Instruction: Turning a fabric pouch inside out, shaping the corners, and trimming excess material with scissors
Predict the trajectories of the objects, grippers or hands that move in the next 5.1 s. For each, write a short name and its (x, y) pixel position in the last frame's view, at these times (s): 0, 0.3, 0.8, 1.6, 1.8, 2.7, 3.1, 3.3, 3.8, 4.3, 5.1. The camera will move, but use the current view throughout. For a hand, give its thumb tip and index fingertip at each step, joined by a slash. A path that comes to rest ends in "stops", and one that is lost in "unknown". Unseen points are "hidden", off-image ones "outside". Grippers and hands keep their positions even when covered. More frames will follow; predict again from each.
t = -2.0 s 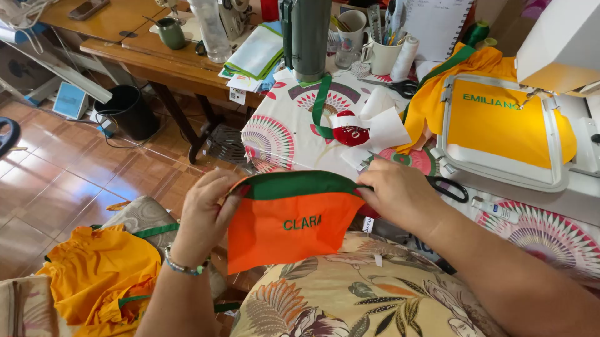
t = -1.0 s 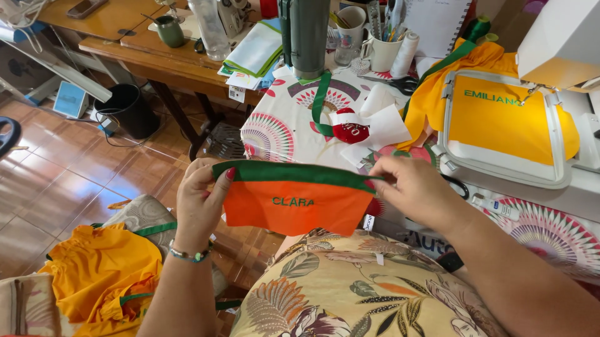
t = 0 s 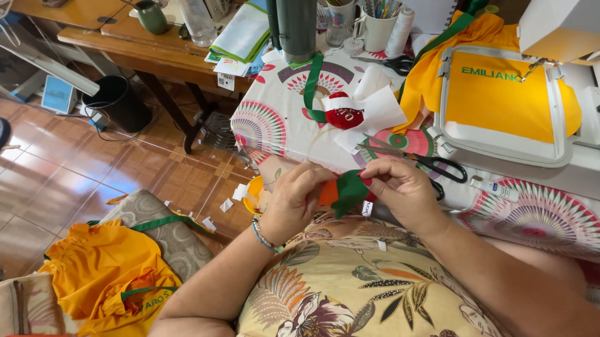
orange pouch with green trim: (339, 193) (338, 191) (340, 195) (336, 199) (336, 200) (328, 193) (331, 198) (326, 197) (324, 197) (326, 198) (326, 201)
white fabric scrap: (379, 109) (379, 109) (379, 109) (379, 109) (379, 109) (379, 109) (335, 103) (334, 103) (371, 119) (375, 129) (382, 106)
left hand: (323, 182)/(338, 176) (341, 192)/(346, 174) (339, 191)/(341, 182) (321, 189)/(326, 184) (318, 200)/(333, 185) (322, 190)/(322, 193) stops
right hand: (365, 179)/(364, 173) (360, 190)/(361, 171) (358, 189)/(356, 182) (347, 189)/(346, 184) (348, 189)/(348, 185) (358, 125)/(355, 122) (347, 103)/(346, 99) (347, 105)/(350, 100) (375, 89)/(377, 86) (377, 99)/(377, 92) (398, 51)/(398, 48)

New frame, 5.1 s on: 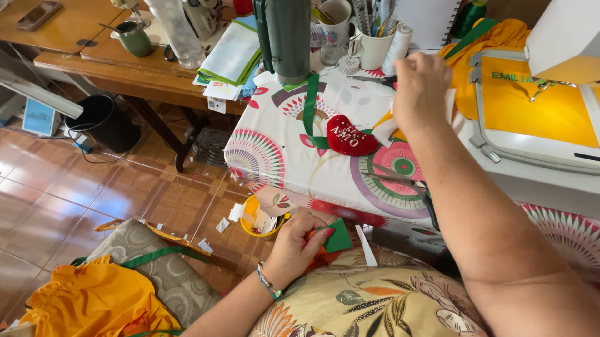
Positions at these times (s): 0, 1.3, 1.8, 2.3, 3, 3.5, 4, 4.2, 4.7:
orange pouch with green trim: (335, 240) (329, 225) (342, 234) (341, 233) (342, 234) (343, 235) (345, 240) stops
white fabric scrap: (386, 131) (400, 154) stops
left hand: (328, 231)/(326, 232) (322, 212)/(325, 214) (334, 221)/(338, 224) (333, 222)/(336, 227) (334, 217)/(335, 215) (336, 221)/(339, 217) (337, 219)/(343, 216) (338, 221)/(345, 221) (336, 223)/(346, 220)
right hand: (400, 74)/(400, 70) (361, 152)/(365, 146) (349, 220)/(353, 216) (350, 212)/(353, 206) (344, 208)/(341, 210) (345, 208)/(343, 210) (348, 203)/(356, 200) (347, 205)/(350, 197) (353, 205)/(353, 195)

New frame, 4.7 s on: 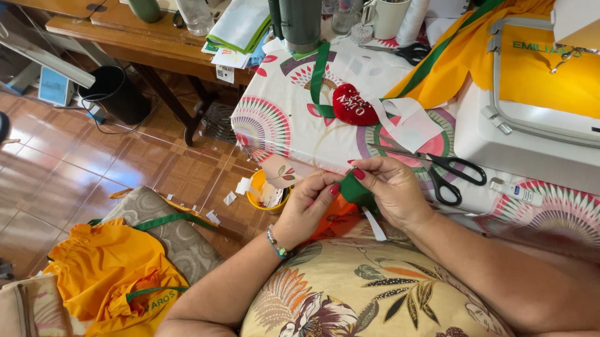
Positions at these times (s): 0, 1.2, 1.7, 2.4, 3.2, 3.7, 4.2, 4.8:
orange pouch with green trim: (345, 204) (336, 197) (334, 194) (336, 192) (332, 197) (328, 203) (328, 208) (328, 210)
left hand: (337, 184)/(347, 182) (320, 190)/(323, 183) (317, 188)/(318, 182) (327, 192)/(329, 191) (323, 186)/(326, 188) (327, 187)/(328, 198) (334, 195)/(336, 199) (329, 197)/(334, 201)
right hand: (356, 170)/(356, 160) (362, 164)/(362, 148) (363, 160)/(366, 146) (369, 108)/(363, 96) (344, 167)/(344, 163) (347, 187)/(346, 184) (337, 195)/(338, 194) (342, 196)/(342, 194)

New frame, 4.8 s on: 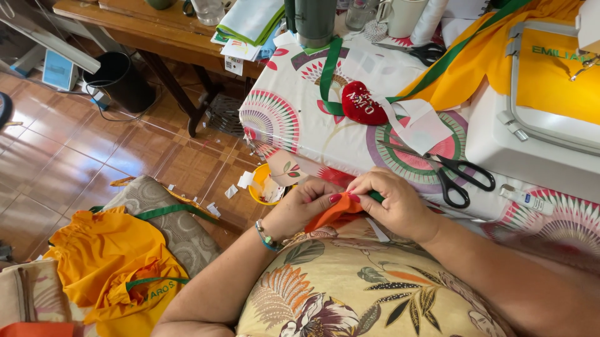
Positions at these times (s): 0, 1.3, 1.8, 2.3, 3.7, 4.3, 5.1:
orange pouch with green trim: (337, 210) (338, 195) (333, 194) (343, 196) (337, 212) (364, 200) (347, 203)
left hand: (340, 197)/(344, 201) (324, 179)/(331, 177) (313, 176)/(315, 172) (345, 186)/(346, 179) (347, 189)/(352, 182) (360, 192)/(363, 183) (337, 179)/(340, 185)
right hand: (352, 197)/(353, 194) (374, 198)/(374, 178) (383, 188)/(381, 185) (361, 188)/(361, 182) (357, 192)/(356, 187) (365, 183)/(368, 179) (377, 105)/(373, 101)

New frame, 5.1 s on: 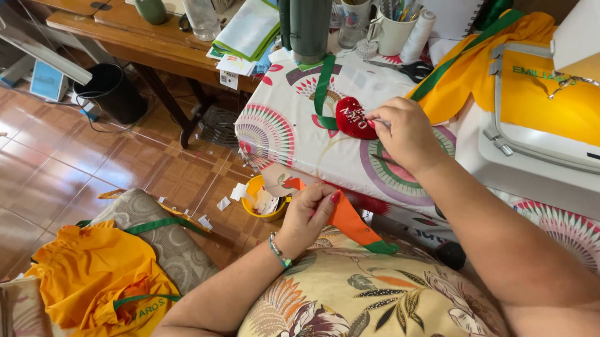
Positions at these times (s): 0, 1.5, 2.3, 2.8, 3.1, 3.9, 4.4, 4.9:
left hand: (336, 194)/(339, 200) (330, 189)/(332, 193) (339, 191)/(341, 196) (336, 181)/(341, 191) (336, 179)/(341, 189) (342, 183)/(344, 194) (341, 193)/(349, 194) (340, 195)/(350, 194)
right hand: (373, 121)/(369, 117) (377, 115)/(377, 110) (354, 181)/(355, 180) (342, 186)/(345, 186) (339, 184)/(341, 186) (352, 178)/(357, 179) (356, 173)/(360, 172) (358, 180)/(359, 172)

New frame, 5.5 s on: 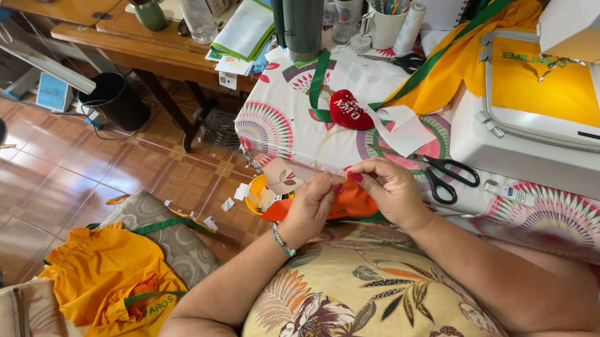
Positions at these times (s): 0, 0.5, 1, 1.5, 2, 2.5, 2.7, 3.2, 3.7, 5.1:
orange pouch with green trim: (351, 201) (353, 202) (358, 189) (358, 188) (354, 188) (354, 185) (350, 184) (348, 184) (337, 191) (333, 206)
sewing pin: hidden hidden hidden hidden hidden hidden hidden hidden (336, 165) (344, 187)
left hand: (335, 186)/(346, 185) (337, 185)/(348, 186) (331, 189)/(317, 160) (327, 190)/(323, 170) (324, 183)/(320, 175) (325, 172)/(325, 174) (326, 168)/(326, 172) (326, 172)/(325, 177) (328, 171)/(328, 174) (338, 193)/(341, 195)
right hand: (354, 174)/(350, 168) (354, 174)/(344, 166) (378, 155)/(378, 153) (378, 151)/(378, 149) (372, 153)/(371, 153) (372, 142)/(373, 143) (372, 115)/(370, 108) (354, 109)/(350, 107) (347, 163)/(344, 161) (353, 191)/(353, 193)

